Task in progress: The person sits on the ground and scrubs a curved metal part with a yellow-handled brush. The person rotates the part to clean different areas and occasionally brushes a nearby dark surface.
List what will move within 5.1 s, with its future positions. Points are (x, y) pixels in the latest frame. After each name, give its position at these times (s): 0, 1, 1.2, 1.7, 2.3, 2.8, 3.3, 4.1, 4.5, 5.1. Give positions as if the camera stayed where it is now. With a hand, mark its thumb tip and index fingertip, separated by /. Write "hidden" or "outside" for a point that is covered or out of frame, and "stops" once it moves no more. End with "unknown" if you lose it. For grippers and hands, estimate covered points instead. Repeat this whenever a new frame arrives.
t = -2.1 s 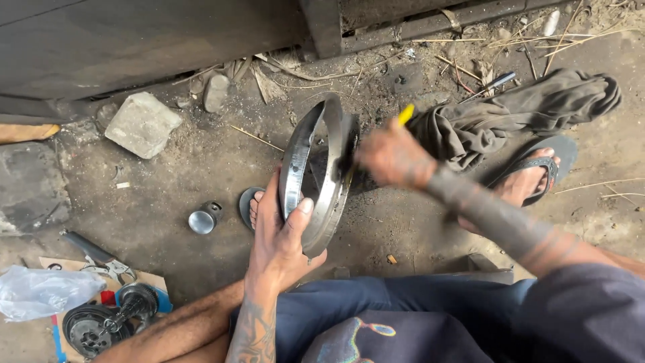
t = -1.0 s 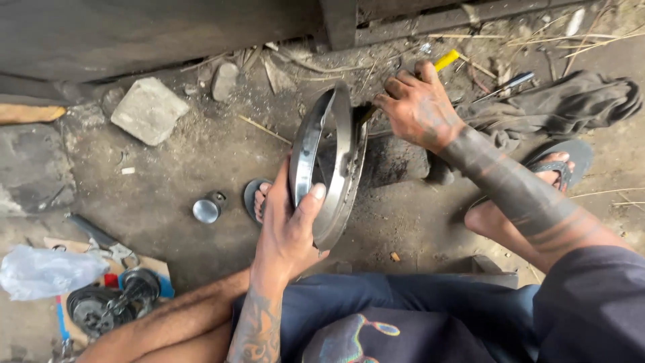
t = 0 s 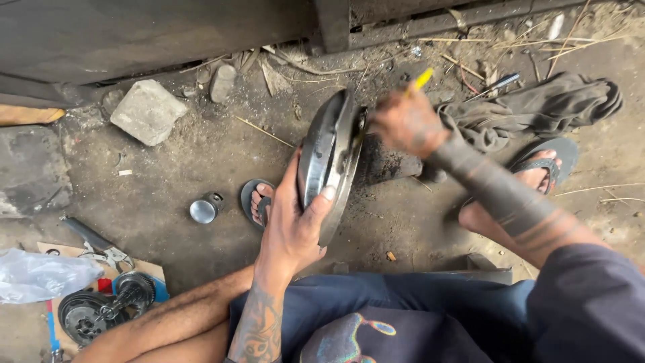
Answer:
curved metal ring cover: (332, 164) (324, 162) (325, 160) (324, 155) (327, 154) (322, 157) (319, 152) (325, 152) (296, 171) (300, 180)
yellow-handled brush: (400, 103) (377, 144) (422, 65) (403, 75) (427, 27) (374, 107) (405, 51) (385, 78) (399, 112) (405, 165)
left hand: (330, 189)/(318, 143) (318, 181)/(313, 140) (320, 185)/(310, 141) (317, 172)/(316, 137) (319, 174)/(315, 135) (318, 180)/(309, 146) (313, 169)/(307, 133) (326, 193)/(304, 148) (251, 191)/(263, 182) (266, 210)/(270, 202)
right hand: (374, 133)/(376, 127) (369, 144)/(380, 153) (400, 99)/(396, 102) (389, 95)/(393, 106) (404, 47)/(413, 68) (366, 107)/(371, 116) (379, 80)/(382, 88) (371, 101)/(373, 106) (390, 113)/(395, 110) (393, 146)/(379, 148)

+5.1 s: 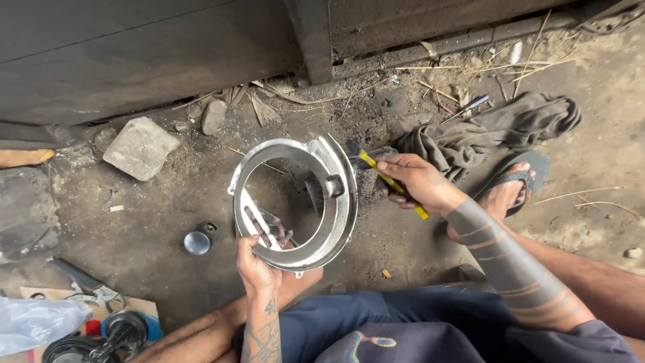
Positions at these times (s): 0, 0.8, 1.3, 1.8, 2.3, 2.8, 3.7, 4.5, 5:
curved metal ring cover: (294, 204) (283, 203) (285, 199) (284, 203) (285, 198) (282, 193) (282, 203) (290, 198) (290, 199)
yellow-handled brush: (393, 184) (414, 173) (406, 159) (396, 149) (411, 159) (399, 159) (377, 160) (393, 177) (443, 170)
left hand: (263, 235)/(267, 227) (262, 249)/(245, 215) (264, 243)/(249, 209) (262, 249)/(247, 215) (266, 242)/(253, 203) (266, 239)/(253, 201) (266, 252)/(251, 213) (270, 243)/(258, 207) (269, 244)/(254, 207)
right hand: (380, 167)/(368, 169) (420, 182)/(414, 168) (401, 161)/(414, 166) (388, 152)/(399, 146) (418, 167)/(414, 155) (409, 168)/(393, 159) (386, 175)/(373, 163) (390, 184)/(387, 182) (440, 165)/(430, 157)

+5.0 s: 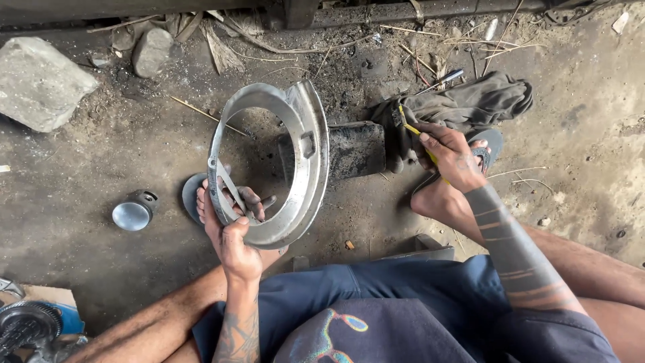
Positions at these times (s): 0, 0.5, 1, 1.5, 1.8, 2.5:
yellow-handled brush: (423, 142) (397, 144) (393, 157) (405, 147) (398, 127) (401, 139)
right hand: (422, 136)/(411, 127) (398, 150)/(393, 142) (394, 162)/(389, 157) (409, 144)/(398, 137) (413, 135)/(397, 125) (408, 154)/(396, 138)

